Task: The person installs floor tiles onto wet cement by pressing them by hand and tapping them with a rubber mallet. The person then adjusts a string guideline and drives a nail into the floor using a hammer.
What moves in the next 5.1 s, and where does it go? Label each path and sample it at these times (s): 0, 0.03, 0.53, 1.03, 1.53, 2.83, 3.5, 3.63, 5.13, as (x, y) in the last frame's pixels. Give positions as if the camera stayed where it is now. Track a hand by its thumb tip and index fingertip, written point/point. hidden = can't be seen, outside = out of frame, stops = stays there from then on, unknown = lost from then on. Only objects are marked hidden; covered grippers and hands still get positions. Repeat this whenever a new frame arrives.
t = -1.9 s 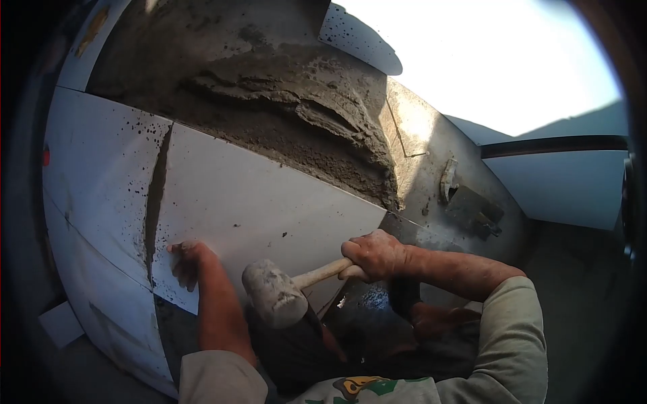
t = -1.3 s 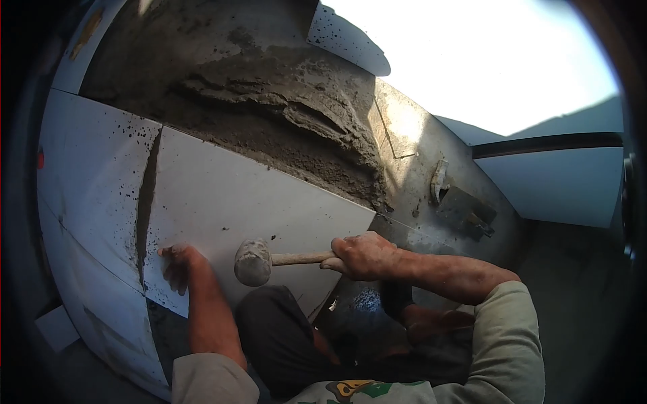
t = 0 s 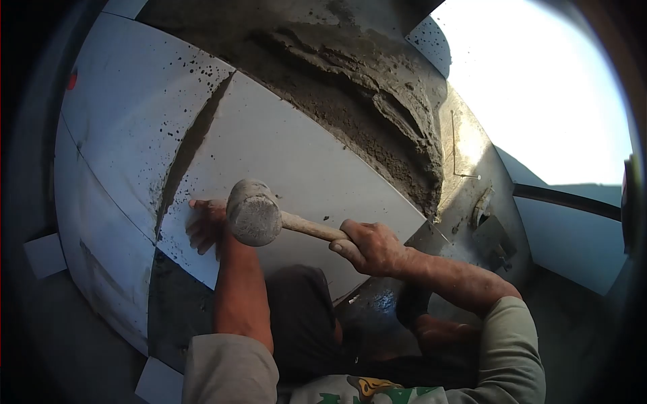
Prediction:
rubber mallet with wooden handle: (284, 220) (286, 221) (313, 213) (301, 209) (264, 156) (260, 168) (268, 165) (268, 162) (181, 243)
left hand: (206, 216)/(191, 232) (207, 213)/(193, 232) (195, 201)/(189, 236) (196, 201)/(188, 235) (197, 198)/(187, 231) (198, 202)/(188, 233) (196, 201)/(186, 233) (200, 208)/(185, 235) (199, 247)/(194, 268)
right hand: (331, 248)/(350, 242) (331, 248)/(349, 242) (331, 243)/(347, 240) (306, 227)/(326, 230) (276, 178)/(298, 186) (260, 183)/(283, 185) (276, 185)/(298, 184) (278, 183)/(298, 181) (195, 252)/(206, 239)

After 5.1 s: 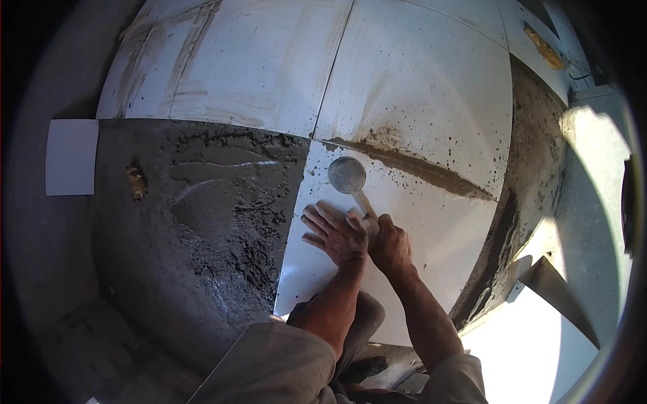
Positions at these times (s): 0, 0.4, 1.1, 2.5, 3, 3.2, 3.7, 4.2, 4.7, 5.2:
rubber mallet with wooden handle: (359, 197) (353, 195) (369, 189) (359, 203) (368, 204) (388, 203) (384, 214) (372, 204) (363, 195) (373, 202)
right hand: (368, 225)/(382, 230) (361, 225)/(375, 228) (377, 219)/(380, 233) (368, 227)/(379, 234) (377, 230)/(388, 240) (381, 226)/(388, 235) (380, 230)/(389, 239) (376, 227)/(386, 233) stops

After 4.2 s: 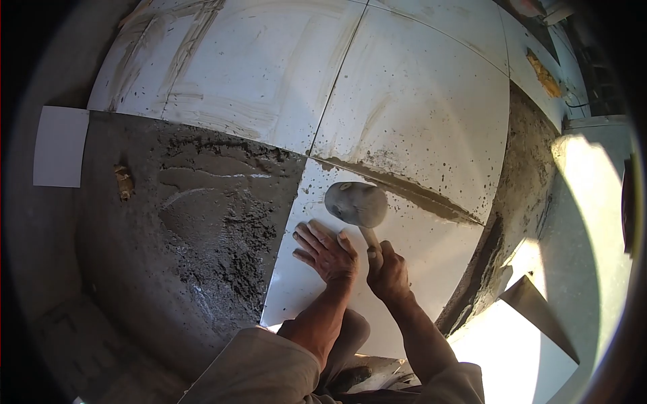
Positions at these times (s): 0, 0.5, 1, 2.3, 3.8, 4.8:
rubber mallet with wooden handle: (366, 228) (357, 218) (366, 226) (362, 248) (387, 296) (358, 362)
left hand: (342, 233)/(309, 225) (344, 232)/(309, 225) (343, 233)/(309, 225) (344, 234)/(311, 223) (343, 233)/(312, 224) (390, 302)/(395, 258)
right hand: (369, 251)/(378, 256) (372, 244)/(376, 254) (370, 247)/(381, 255) (385, 272)/(393, 277) (413, 337)/(421, 340) (376, 393)/(382, 391)

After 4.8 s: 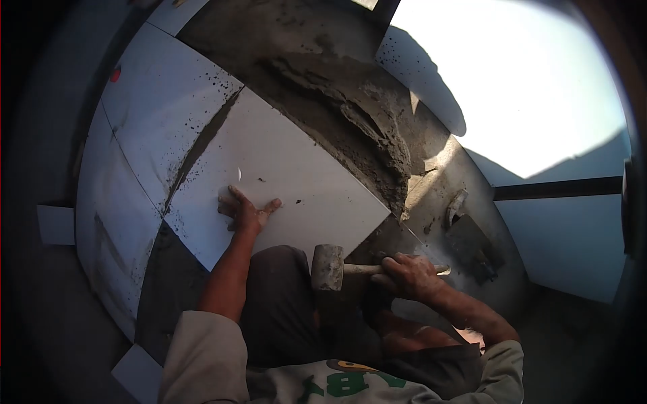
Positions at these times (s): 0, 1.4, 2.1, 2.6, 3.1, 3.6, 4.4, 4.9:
rubber mallet with wooden handle: (356, 269) (353, 230) (337, 237) (300, 188) (298, 189) (304, 193) (305, 176) (296, 166)
left hand: (280, 204)/(228, 188) (279, 200)/(228, 188) (279, 200)/(229, 187) (273, 206)/(228, 188) (276, 206)/(226, 186) (277, 203)/(226, 184) (250, 225)/(223, 220) (233, 279)/(219, 275)
right hand: (378, 281)/(390, 270) (369, 241)/(382, 235) (352, 244)/(365, 236) (320, 198)/(319, 187) (327, 194)/(328, 187) (471, 196)/(472, 195) (317, 207)/(318, 193) (310, 193)/(314, 184)

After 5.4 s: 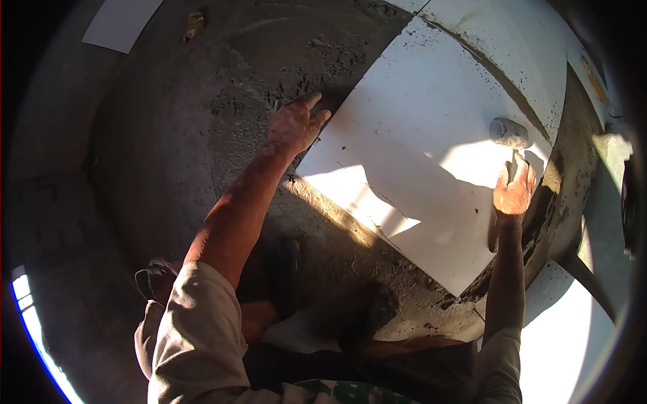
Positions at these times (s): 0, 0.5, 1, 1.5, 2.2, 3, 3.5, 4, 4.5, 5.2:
left hand: (330, 118)/(319, 97) (424, 119)/(415, 88) (426, 112)/(415, 83) (427, 113)/(418, 85) (430, 115)/(421, 87) (434, 114)/(423, 87) (436, 114)/(423, 88) (436, 117)/(424, 88) (399, 133)/(395, 106) (333, 158)/(323, 137)
right hand: (503, 167)/(512, 156) (418, 64)/(432, 45) (413, 31)/(425, 16) (408, 26)/(418, 12) (536, 150)/(552, 143) (537, 146)/(552, 139) (541, 141)/(553, 137) (544, 155)/(550, 152) (501, 187)/(516, 178) (505, 185)/(514, 183)

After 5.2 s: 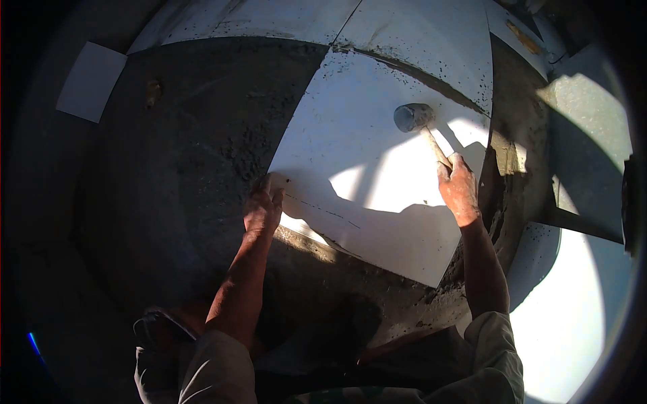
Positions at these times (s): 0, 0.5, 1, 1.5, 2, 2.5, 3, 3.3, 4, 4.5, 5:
rubber mallet with wooden handle: (430, 139) (313, 155) (340, 185) (418, 306) (432, 323) (424, 327) (415, 334) (423, 329) (417, 322) (421, 325) (414, 330)
right hand: (441, 167)/(450, 162) (360, 172)/(371, 166) (376, 199)/(384, 192) (443, 326)/(445, 318) (448, 347)/(449, 334) (439, 349)/(442, 340) (438, 352)/(431, 338) (440, 348)/(437, 340) (438, 344)/(435, 332) (440, 346)/(442, 342) (432, 348)/(426, 335)

